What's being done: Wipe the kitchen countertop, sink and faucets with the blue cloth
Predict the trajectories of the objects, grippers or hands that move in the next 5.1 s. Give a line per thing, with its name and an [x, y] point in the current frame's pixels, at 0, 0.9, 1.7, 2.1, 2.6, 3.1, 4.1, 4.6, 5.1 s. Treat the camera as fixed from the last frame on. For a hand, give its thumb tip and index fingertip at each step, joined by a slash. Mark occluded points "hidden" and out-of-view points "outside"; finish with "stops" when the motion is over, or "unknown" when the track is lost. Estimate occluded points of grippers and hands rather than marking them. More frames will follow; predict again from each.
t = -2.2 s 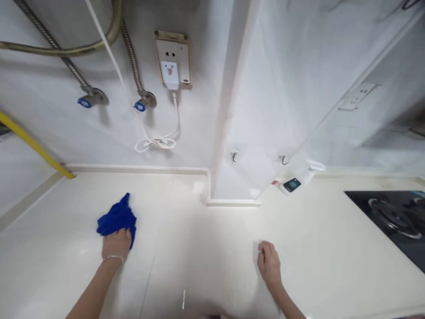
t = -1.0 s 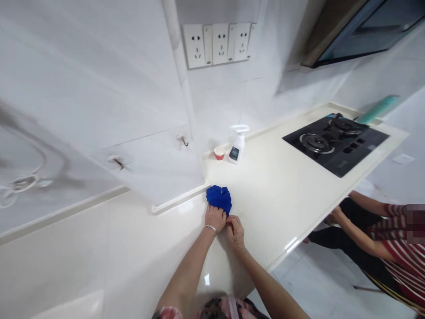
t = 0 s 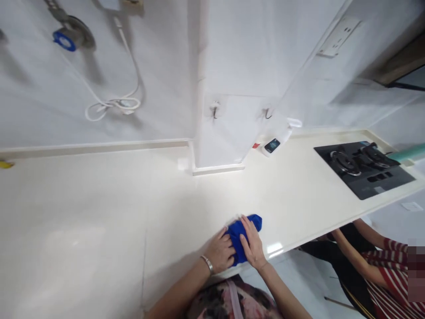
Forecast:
blue cloth: [242, 237] hidden [272, 221] [282, 208] [218, 202] [219, 180] [280, 216] [274, 220] [313, 198]
right hand: [242, 235]/[240, 220] [227, 235]/[219, 229] [291, 224]/[284, 220] [299, 218]/[294, 212] [247, 222]/[243, 214] [269, 231]/[263, 224] [302, 217]/[295, 218] [277, 213]/[274, 210] [340, 185]/[327, 182]

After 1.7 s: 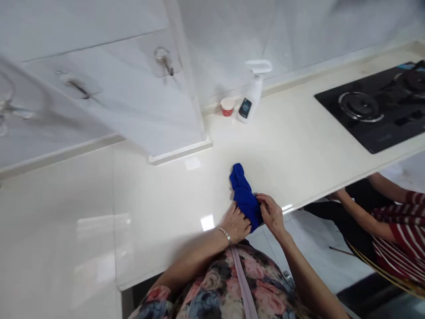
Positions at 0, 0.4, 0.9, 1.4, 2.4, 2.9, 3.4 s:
blue cloth: [245, 199] [258, 184] [187, 188] [186, 165] [253, 193] [246, 198] [277, 174]
left hand: [252, 225]/[251, 220] [258, 208]/[256, 205] [191, 204]/[191, 201] [196, 175]/[191, 175] [248, 210]/[254, 202] [238, 201]/[236, 198] [252, 173]/[244, 169]
right hand: [263, 202]/[256, 197] [275, 192]/[271, 187] [216, 204]/[209, 198] [238, 211]/[230, 205] [277, 192]/[272, 192] [250, 191]/[248, 187] [316, 151]/[306, 147]

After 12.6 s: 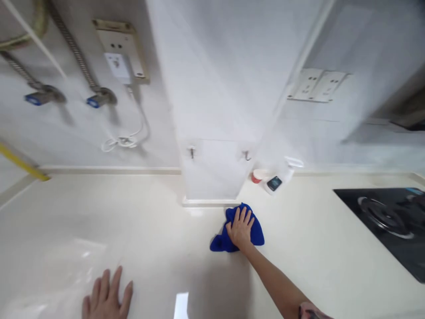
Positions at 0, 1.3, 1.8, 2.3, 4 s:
blue cloth: [239, 230] outside [229, 294] [198, 247] outside
right hand: [233, 222]/[241, 208] outside [223, 302]/[207, 291] [185, 250]/[188, 230] outside/[15, 303]

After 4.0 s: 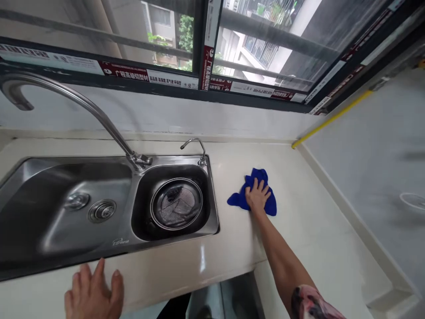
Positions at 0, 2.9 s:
blue cloth: [255, 195] [215, 170]
right hand: [251, 188]/[258, 180] [210, 168]/[208, 164]

